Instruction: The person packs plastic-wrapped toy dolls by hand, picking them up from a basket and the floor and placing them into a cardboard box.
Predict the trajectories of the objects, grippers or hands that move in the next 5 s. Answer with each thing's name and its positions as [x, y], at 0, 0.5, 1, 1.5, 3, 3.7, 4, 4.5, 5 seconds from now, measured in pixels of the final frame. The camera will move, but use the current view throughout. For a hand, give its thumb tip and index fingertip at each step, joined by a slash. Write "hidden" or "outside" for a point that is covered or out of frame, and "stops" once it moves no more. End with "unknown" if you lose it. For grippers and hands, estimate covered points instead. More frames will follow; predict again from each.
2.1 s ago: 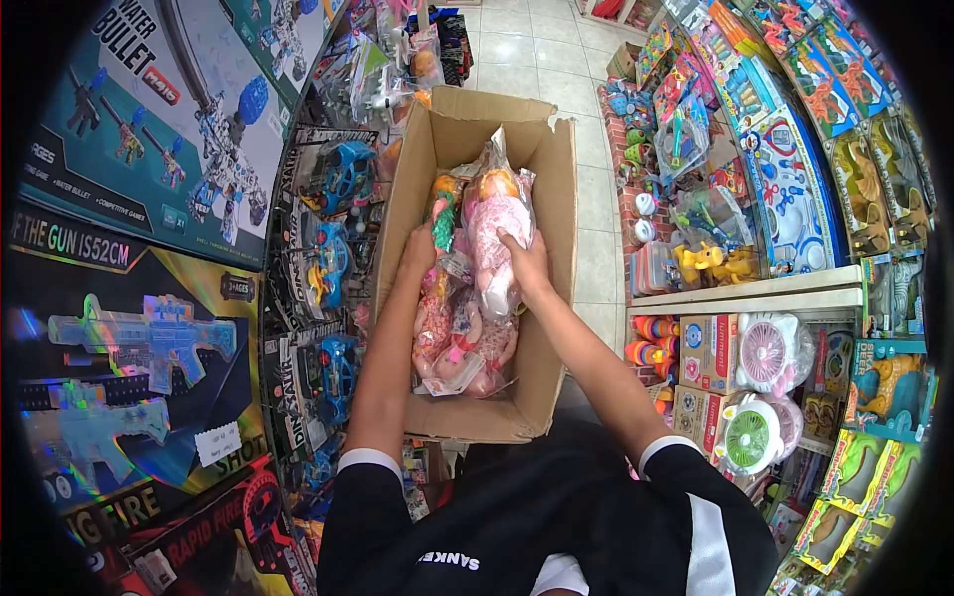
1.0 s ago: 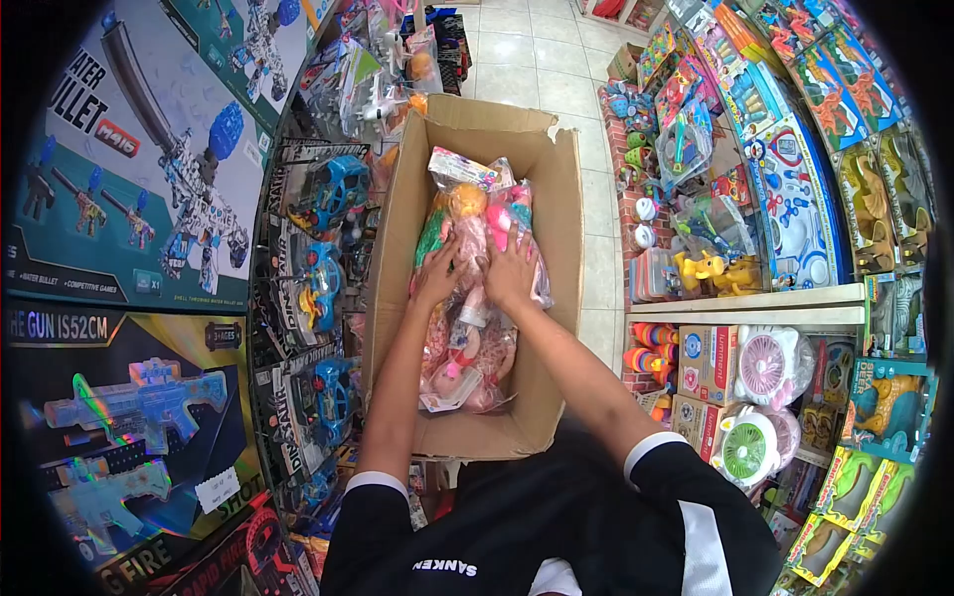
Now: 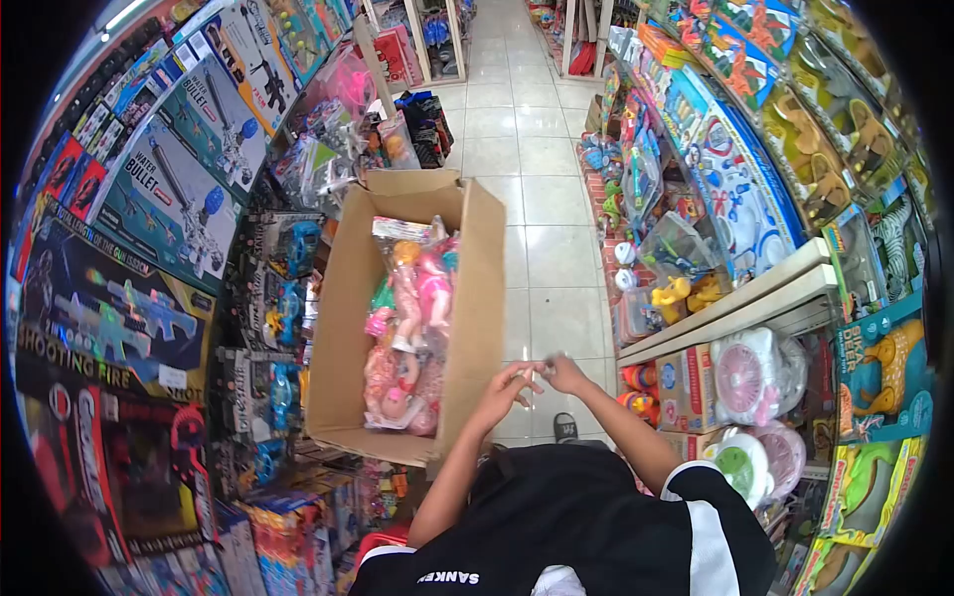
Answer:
wrapped doll in blue dress: hidden hidden [437, 585] [437, 585] [437, 585] [436, 586] outside outside outside
wrapped doll in red dress: hidden hidden hidden hidden hidden hidden hidden outside [452, 577]
left hand: [526, 372]/[535, 370] [505, 486]/[503, 486] [531, 509]/[530, 508] [538, 557]/[536, 558] outside outside/[411, 593] outside outside outside
right hand: [541, 372]/[545, 369] [640, 438]/[640, 435] [641, 470]/[641, 470] [637, 549]/[636, 547] [561, 587]/[564, 584] outside/[458, 580] outside outside [465, 575]/[469, 569]

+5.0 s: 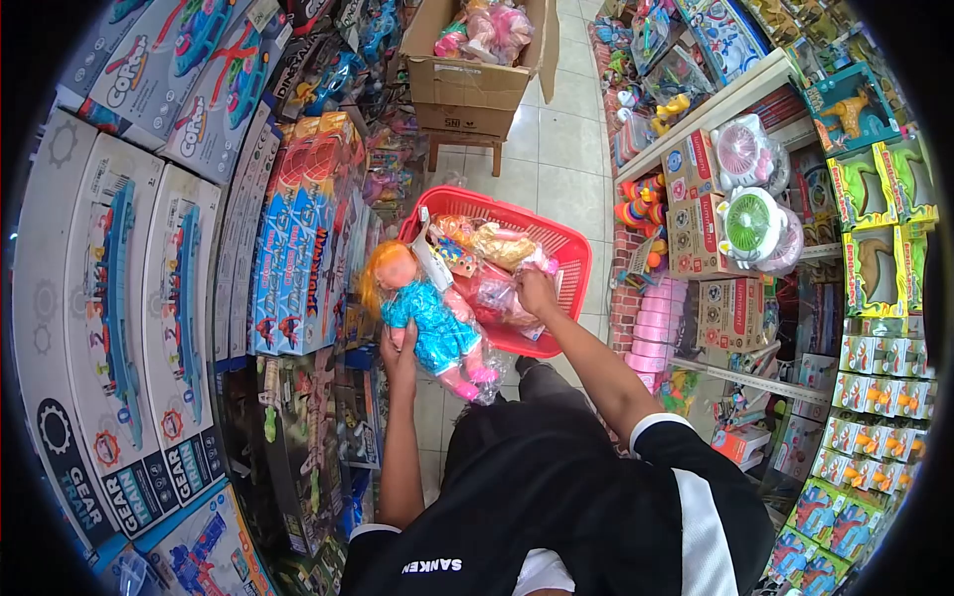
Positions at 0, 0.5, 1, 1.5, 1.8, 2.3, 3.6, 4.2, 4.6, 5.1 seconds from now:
wrapped doll in blue dress: [426, 323] [438, 300] [545, 275] [655, 249] [648, 209] [616, 118] outside [439, 47] [442, 53] [445, 38]
wrapped doll in red dress: [496, 298] [512, 281] [637, 211] [702, 234] [680, 202] [663, 120] outside [468, 45] [470, 51] [472, 37]
left hand: [412, 323]/[407, 312] [425, 305]/[415, 290] [543, 281]/[527, 262] [666, 247]/[649, 231] [653, 204]/[642, 191] [619, 111]/[606, 101] outside [443, 44]/[427, 36] [448, 58]/[429, 42] [455, 44]/[436, 34]
right hand: [516, 289]/[519, 282] [548, 288]/[547, 287] [692, 248]/[680, 240] [744, 259]/[734, 246] [713, 220]/[704, 213] [699, 125]/[691, 120] outside [468, 51]/[481, 27] [486, 58]/[486, 35] [490, 40]/[492, 36]

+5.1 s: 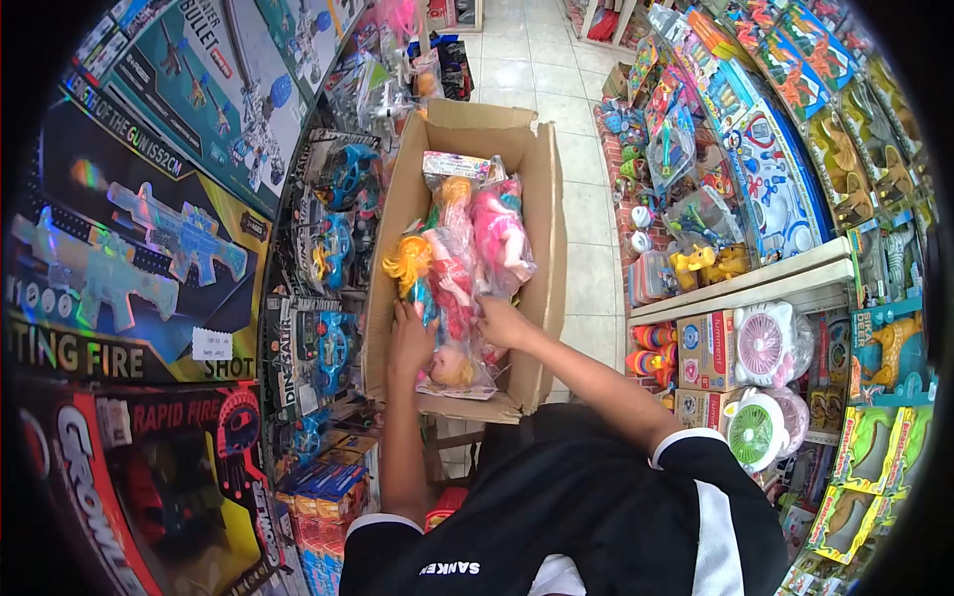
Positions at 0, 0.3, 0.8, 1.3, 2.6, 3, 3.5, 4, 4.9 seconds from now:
wrapped doll in gold dress: [497, 521] [497, 521] [497, 521] [497, 521] [497, 521] [497, 521] [497, 521] [497, 521] [514, 557]
left hand: [432, 320]/[406, 298] [565, 345]/[555, 320] [578, 409]/[572, 408] [577, 474]/[568, 476] [537, 575]/[532, 575] [512, 590]/[509, 587] [443, 569]/[446, 568] [467, 584]/[463, 576] [491, 568]/[488, 558]
right hand: [475, 321]/[477, 299] [597, 300]/[592, 293] [662, 401]/[663, 406] [666, 438]/[664, 438] [635, 545]/[631, 544] [631, 554]/[629, 555] [593, 546]/[596, 543] [536, 568]/[540, 560] [533, 577]/[541, 559]

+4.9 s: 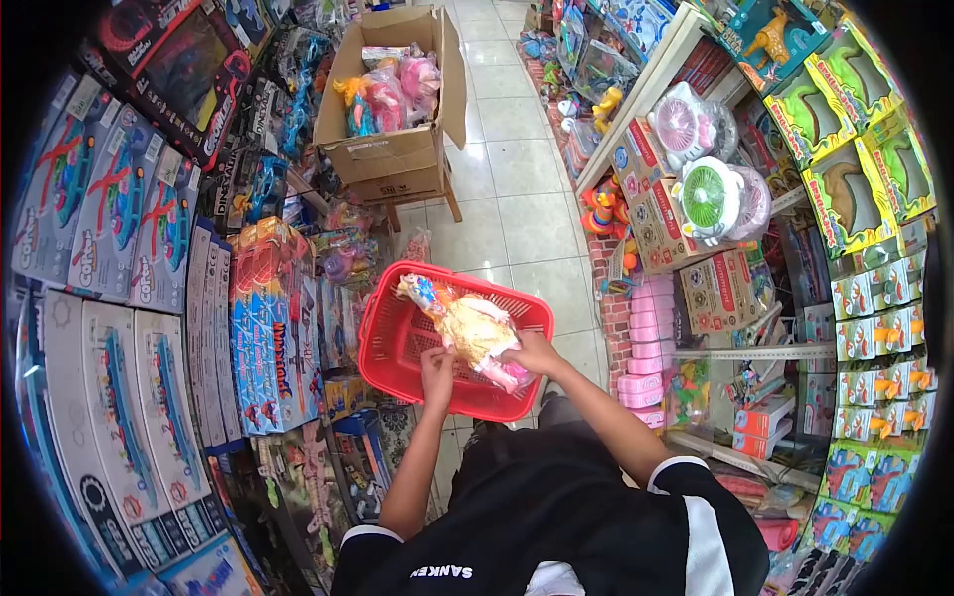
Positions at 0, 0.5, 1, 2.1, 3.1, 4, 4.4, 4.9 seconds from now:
wrapped doll in gold dress: [473, 329] [588, 304] [654, 265] [571, 121] [395, 62] [407, 64] stops
large cardboard box: [391, 107] [391, 107] [391, 107] [391, 107] [391, 107] [391, 107] [398, 90] [381, 79]
left hand: [447, 347]/[446, 348] [580, 330]/[561, 314] [646, 300]/[639, 286] [565, 132]/[541, 122] [394, 88]/[371, 70] [448, 85]/[440, 70] [449, 84]/[444, 68] [409, 65]/[409, 57]
right hand: [503, 359]/[510, 341] [610, 351]/[601, 328] [660, 292]/[659, 262] [590, 121]/[585, 118] [411, 79]/[412, 62] [466, 88]/[478, 75] [490, 80]/[490, 77] [431, 62]/[426, 46]

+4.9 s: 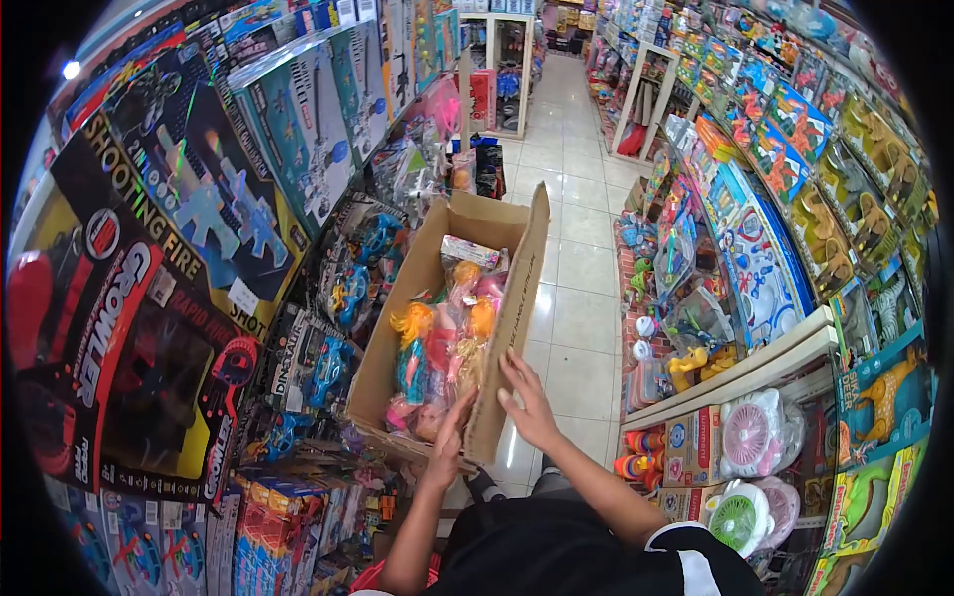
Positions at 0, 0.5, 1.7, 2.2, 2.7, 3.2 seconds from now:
large cardboard box: [447, 331] [444, 343] [447, 331] [448, 329] [480, 330] [489, 340]
left hand: [469, 426]/[476, 395] [414, 453]/[385, 443] [455, 464]/[435, 441] [412, 436]/[366, 425] [441, 443]/[412, 433] [402, 429]/[398, 423]
right hand: [504, 393]/[506, 360] [490, 425]/[483, 398] [484, 460]/[489, 447] [506, 415]/[508, 404] [572, 403]/[567, 405] [572, 413]/[574, 408]

